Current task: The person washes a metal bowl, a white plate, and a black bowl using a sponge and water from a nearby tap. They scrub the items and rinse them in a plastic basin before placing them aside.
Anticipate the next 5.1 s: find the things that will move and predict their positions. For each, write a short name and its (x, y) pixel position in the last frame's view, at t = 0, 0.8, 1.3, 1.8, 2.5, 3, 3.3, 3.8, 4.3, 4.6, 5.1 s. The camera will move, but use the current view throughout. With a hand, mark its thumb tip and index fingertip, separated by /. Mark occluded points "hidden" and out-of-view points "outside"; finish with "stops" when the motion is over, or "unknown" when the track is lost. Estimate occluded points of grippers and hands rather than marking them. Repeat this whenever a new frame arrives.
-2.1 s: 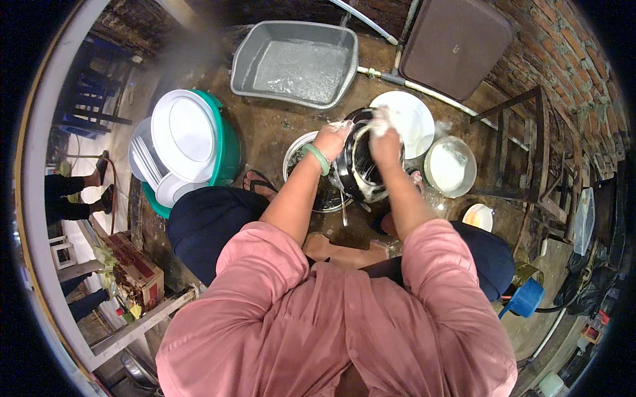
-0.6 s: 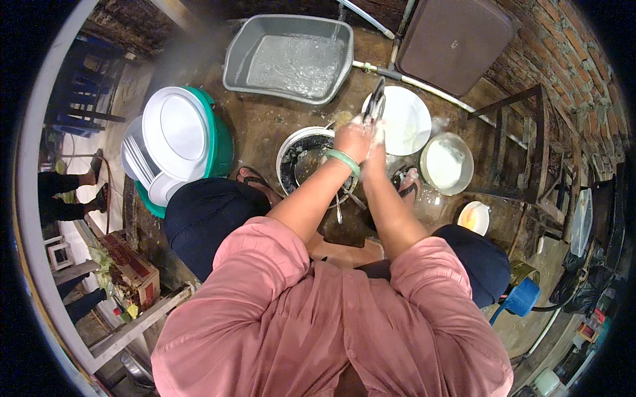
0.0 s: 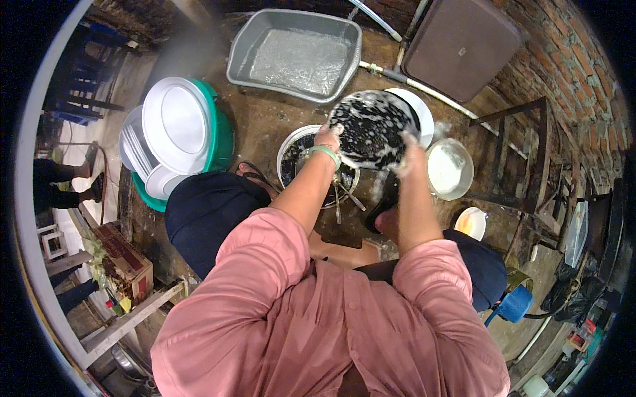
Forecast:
black plate: (372, 129) (407, 112) stops
black plate: (310, 166) (310, 166) (321, 161) (341, 144) (361, 135) (354, 142) (356, 132) (357, 164) (358, 169) (360, 172) (344, 128)
soapy sponge: (408, 142) (444, 148) (448, 161) (372, 126) (340, 159) (332, 159) (401, 117) (361, 121) (373, 120) (379, 120) (355, 148)
left hand: (343, 127)/(337, 123) (296, 165)/(278, 160) (294, 151)/(282, 145) (329, 115)/(325, 111) (321, 111)/(329, 121) (325, 118)/(325, 127) (319, 106)/(327, 113) (348, 125)/(347, 128) (357, 139)/(354, 136) (357, 151)/(353, 148) (320, 106)/(328, 111)
right hand: (402, 135)/(399, 135) (432, 142)/(431, 152) (445, 162)/(459, 161) (367, 122)/(375, 108) (333, 169)/(327, 148) (331, 173)/(323, 146) (393, 114)/(392, 110) (352, 126)/(354, 108) (368, 122)/(373, 114) (371, 118)/(376, 117) (341, 156)/(347, 133)

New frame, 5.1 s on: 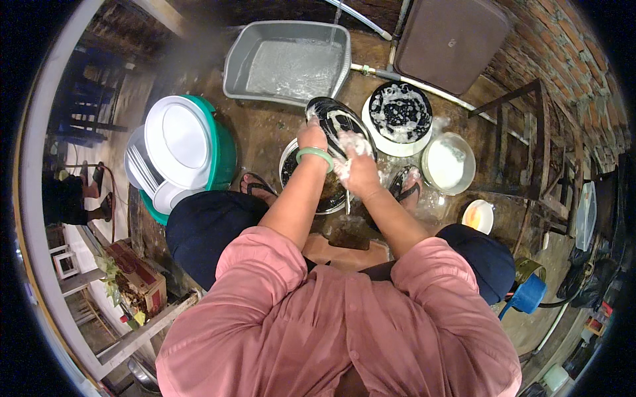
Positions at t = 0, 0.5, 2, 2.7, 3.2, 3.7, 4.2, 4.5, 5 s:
black plate: (340, 132) (397, 113) stops
black plate: (323, 184) (323, 184) (337, 141) (341, 173) (383, 155) (349, 205) (317, 200) (321, 169) (340, 164)
soapy sponge: (351, 151) (424, 145) (442, 161) (437, 162) (443, 158) (383, 143) (384, 139) (369, 167) (381, 159)
left hand: (313, 113)/(321, 117) (297, 168)/(287, 165) (314, 152)/(317, 146) (317, 175)/(314, 166) (340, 172)/(345, 164) (326, 140)/(323, 144) (336, 144)/(335, 148) (311, 133)/(311, 140) (329, 138)/(324, 144)
right hand: (337, 160)/(341, 136) (426, 131)/(420, 136) (434, 169)/(436, 171) (431, 167)/(433, 170) (436, 157)/(442, 159) (376, 148)/(385, 140) (372, 152)/(376, 153) (361, 180)/(361, 172) (372, 172)/(375, 164)

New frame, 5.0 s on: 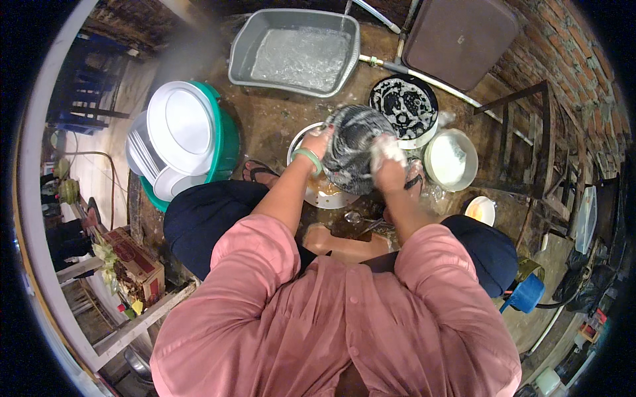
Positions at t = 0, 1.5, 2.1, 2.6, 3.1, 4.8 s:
black plate: (358, 149) (371, 157) (349, 133) (378, 128) (394, 111) (416, 99)
white plate: (326, 180) (326, 180) (326, 180) (326, 180) (326, 180) (360, 145)
soapy sponge: (386, 151) (412, 130) (361, 148) (398, 146) (423, 138) (398, 115)
left hand: (335, 127)/(329, 134) (359, 137)/(360, 142) (314, 117)/(326, 124) (363, 119)/(361, 127) (356, 146)/(361, 132) (342, 118)/(344, 115)
right hand: (376, 164)/(379, 155) (408, 122)/(404, 132) (354, 151)/(355, 134) (393, 135)/(392, 133) (425, 127)/(416, 130) (390, 113)/(399, 101)

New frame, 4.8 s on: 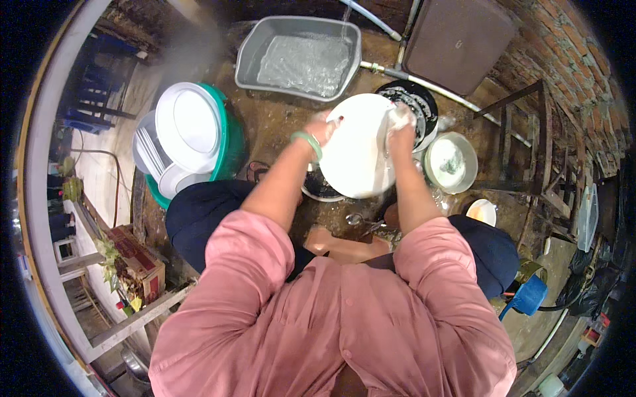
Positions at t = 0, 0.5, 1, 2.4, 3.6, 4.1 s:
white plate: (362, 146) (377, 141) (385, 152) (376, 122) (382, 105) (366, 125)
soapy sponge: (399, 118) (419, 131) (416, 115) (400, 130) (446, 101) (437, 166)
left hand: (345, 120)/(347, 118) (353, 130)/(351, 125) (363, 151)/(368, 136) (348, 115)/(350, 107) (337, 96)/(348, 102) (339, 106)/(346, 112)
right hand: (392, 116)/(400, 105) (399, 133)/(410, 120) (402, 111)/(413, 111) (385, 138)/(398, 125) (439, 106)/(437, 101) (433, 169)/(434, 170)

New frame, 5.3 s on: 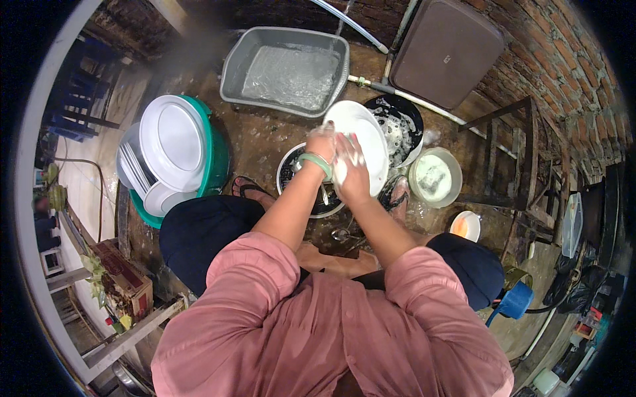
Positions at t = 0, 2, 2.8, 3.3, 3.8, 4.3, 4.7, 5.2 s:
white plate: (357, 147) (388, 122) stops
black plate: hidden (311, 186) (324, 158) (339, 191) (336, 200) (339, 159) (336, 172) (346, 185)
soapy sponge: (347, 159) (428, 180) (437, 158) (327, 174) (342, 161) (334, 159) (356, 165) (380, 148)
left hand: (330, 122)/(336, 127) (329, 163)/(337, 158) (315, 145)/(320, 133) (319, 169)/(313, 162) (332, 176)/(327, 169) (325, 159)/(320, 146) (323, 157)/(314, 149) (333, 174)/(326, 168)
right hand: (341, 158)/(344, 136) (424, 184)/(426, 186) (432, 154)/(440, 155) (325, 179)/(329, 166) (338, 164)/(345, 154) (334, 164)/(334, 155) (353, 173)/(353, 169) (376, 140)/(375, 148)

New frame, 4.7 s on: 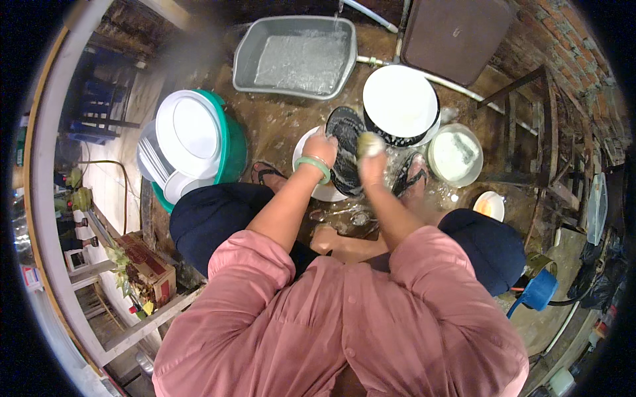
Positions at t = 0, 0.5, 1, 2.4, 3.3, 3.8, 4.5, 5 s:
black plate: (347, 151) (359, 165) (367, 162) (337, 111) (362, 120) (362, 141) (370, 146) (349, 127)
soapy sponge: (370, 145) (393, 125) (404, 128) (341, 144) (344, 121) (358, 115) (410, 115) (382, 131)
left hand: (333, 137)/(325, 130) (345, 154)/(339, 149) (352, 149)/(350, 141) (316, 98)/(321, 102) (332, 106)/(332, 113) (346, 116)/(342, 120) (355, 122)/(353, 128) (320, 108)/(327, 114)
right hand: (367, 153)/(368, 149) (387, 117)/(387, 126) (394, 122)/(398, 126) (339, 147)/(342, 127) (338, 129)/(331, 110) (355, 114)/(356, 96) (408, 106)/(402, 113) (374, 124)/(380, 124)

